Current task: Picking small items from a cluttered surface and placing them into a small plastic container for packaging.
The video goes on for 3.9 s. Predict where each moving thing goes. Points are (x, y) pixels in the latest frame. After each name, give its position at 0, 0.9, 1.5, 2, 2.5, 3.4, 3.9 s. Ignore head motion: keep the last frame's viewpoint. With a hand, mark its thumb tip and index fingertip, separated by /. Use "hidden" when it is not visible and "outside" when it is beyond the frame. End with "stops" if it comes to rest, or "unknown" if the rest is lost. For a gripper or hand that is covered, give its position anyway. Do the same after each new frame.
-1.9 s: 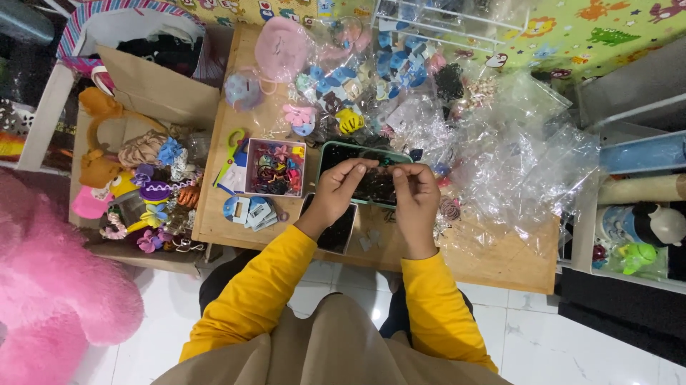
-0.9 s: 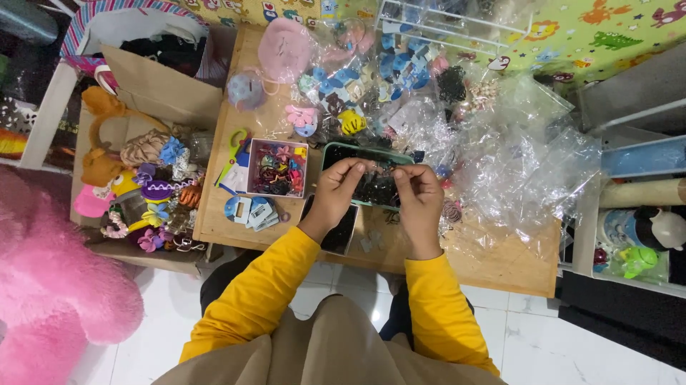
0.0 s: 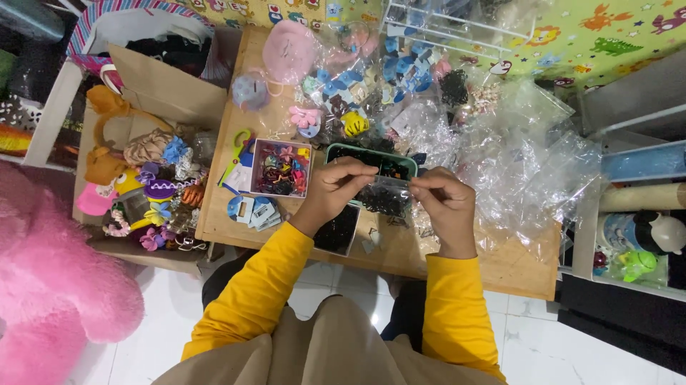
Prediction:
small clear bag of black hair ties: (386, 197) (387, 201) (388, 200) (389, 187) (386, 178) (382, 172) (379, 178)
left hand: (370, 175)/(377, 168) (368, 180)/(378, 183) (363, 182)/(376, 184) (375, 179)/(377, 168) (371, 177)/(368, 146) (369, 173)/(371, 149) (377, 188)/(375, 158)
right hand: (410, 185)/(413, 179) (417, 199)/(413, 200) (422, 200)/(412, 199) (395, 199)/(415, 172) (384, 183)/(398, 169) (394, 185)/(396, 182) (403, 186)/(403, 189)

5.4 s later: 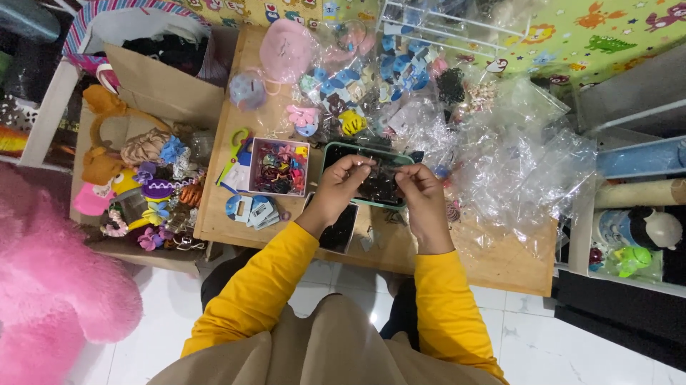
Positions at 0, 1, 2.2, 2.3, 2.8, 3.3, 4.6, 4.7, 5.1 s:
small clear bag of black hair ties: (381, 180) (377, 172) (375, 178) (380, 180) (378, 179) (379, 186) (388, 198) stops
left hand: (364, 164)/(370, 159) (373, 169)/(367, 154) (380, 182)/(377, 166) (376, 173)/(376, 161) (364, 162)/(370, 158) (366, 164)/(369, 158) (368, 182)/(376, 183) stops
right hand: (397, 173)/(399, 172) (382, 176)/(390, 177) (390, 170)/(392, 172) (398, 170)/(401, 174) (393, 168)/(399, 166) (397, 169)/(400, 165) (415, 192)/(412, 190) stops

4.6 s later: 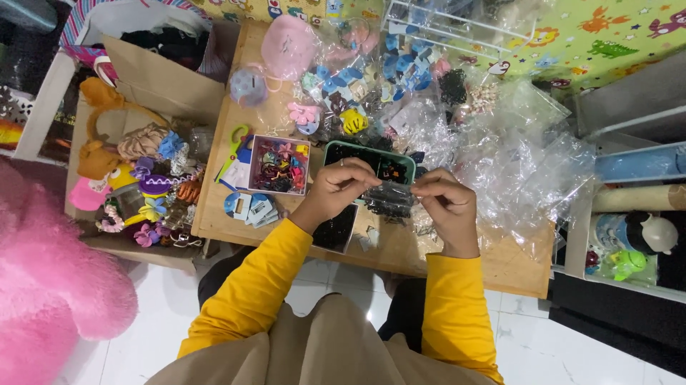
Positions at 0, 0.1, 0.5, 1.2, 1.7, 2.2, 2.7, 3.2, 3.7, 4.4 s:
small clear bag of black hair ties: (390, 198) (390, 198) (389, 199) (388, 188) (387, 182) (384, 178) (375, 182) (373, 180) (374, 173) (380, 171)
left hand: (371, 182)/(378, 183) (370, 181)/(377, 183) (370, 183)/(377, 185) (376, 184)/(378, 171) (372, 177)/(379, 152) (372, 175)/(382, 162) (363, 162)/(374, 160) (355, 158)/(372, 163) (373, 171)/(372, 160) (371, 167)/(369, 150)
right hand: (417, 193)/(414, 191) (416, 193)/(413, 191) (418, 191)/(412, 192) (404, 190)/(410, 180) (406, 186)/(419, 166) (386, 179)/(394, 167) (396, 172)/(388, 172) (399, 169)/(386, 174) (389, 166)/(392, 162) (388, 175)/(393, 169)

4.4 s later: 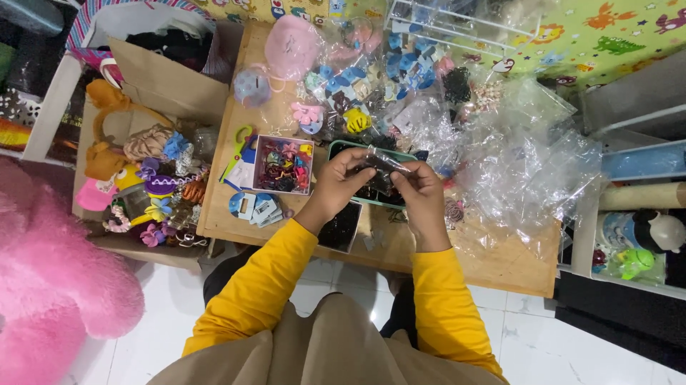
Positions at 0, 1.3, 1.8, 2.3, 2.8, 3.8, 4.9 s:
small clear bag of black hair ties: (383, 170) (384, 178) (384, 179) (380, 179) (402, 172) (399, 131) (399, 131)
left hand: (373, 166)/(372, 148) (377, 177)/(377, 158) (368, 162)/(378, 160) (366, 160)/(377, 161) (375, 163)/(379, 152) (378, 174)/(384, 169) (401, 274)/(413, 265)
right hand: (391, 173)/(396, 168) (407, 165)/(404, 160) (405, 163)/(401, 167) (398, 166)/(397, 165) (417, 163)/(422, 160) (436, 152)/(435, 145) (428, 212)/(441, 193)

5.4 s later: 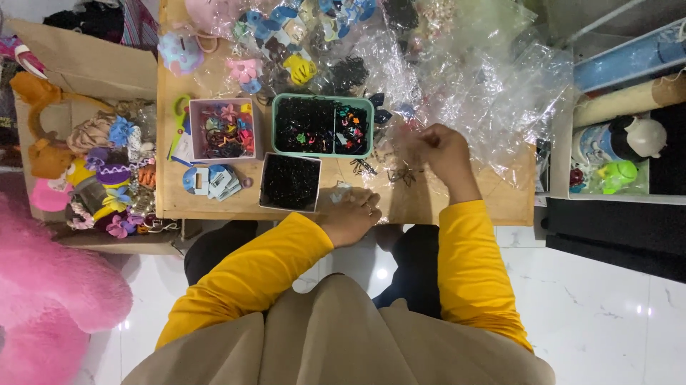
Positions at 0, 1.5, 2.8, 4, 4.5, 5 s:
small empty clear plastic bag: (407, 144) (311, 132) (314, 165) (314, 143) (313, 132) (313, 132)
left hand: (366, 220)/(378, 214) (309, 144)/(308, 117) (315, 181)/(322, 161) (308, 142)/(315, 136) (317, 150)/(318, 140) (321, 160)/(320, 150)
right hand: (412, 145)/(415, 138) (328, 138)/(328, 122) (337, 156)/(329, 164) (326, 145)/(326, 140) (340, 129)/(327, 127) (340, 130)/(332, 126)

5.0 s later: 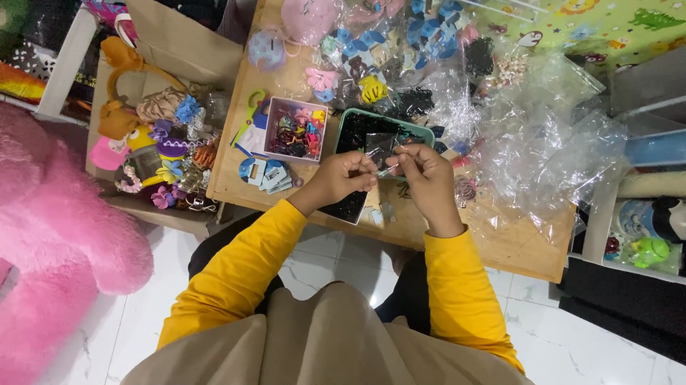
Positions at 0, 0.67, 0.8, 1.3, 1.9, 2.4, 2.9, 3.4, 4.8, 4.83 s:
small empty clear plastic bag: (381, 152) (366, 134) (371, 134) (372, 137) (373, 140) (382, 148) (376, 150) (383, 155) stops
left hand: (374, 178)/(375, 169) (365, 154)/(365, 152) (365, 151)/(366, 150) (370, 156)/(370, 155) (368, 151)/(369, 146) (372, 161)/(375, 154) (365, 152)/(373, 145) (363, 153)/(378, 148) (362, 154)/(377, 146) (361, 154)/(374, 144)
right hand: (403, 155)/(396, 150) (415, 145)/(429, 135) (397, 148)/(406, 142) (395, 144)/(398, 149) (379, 159)/(381, 157) (391, 162)/(398, 144) (393, 161)/(392, 156) (390, 166)/(383, 153) (389, 165)/(394, 160) (389, 165)/(393, 161)

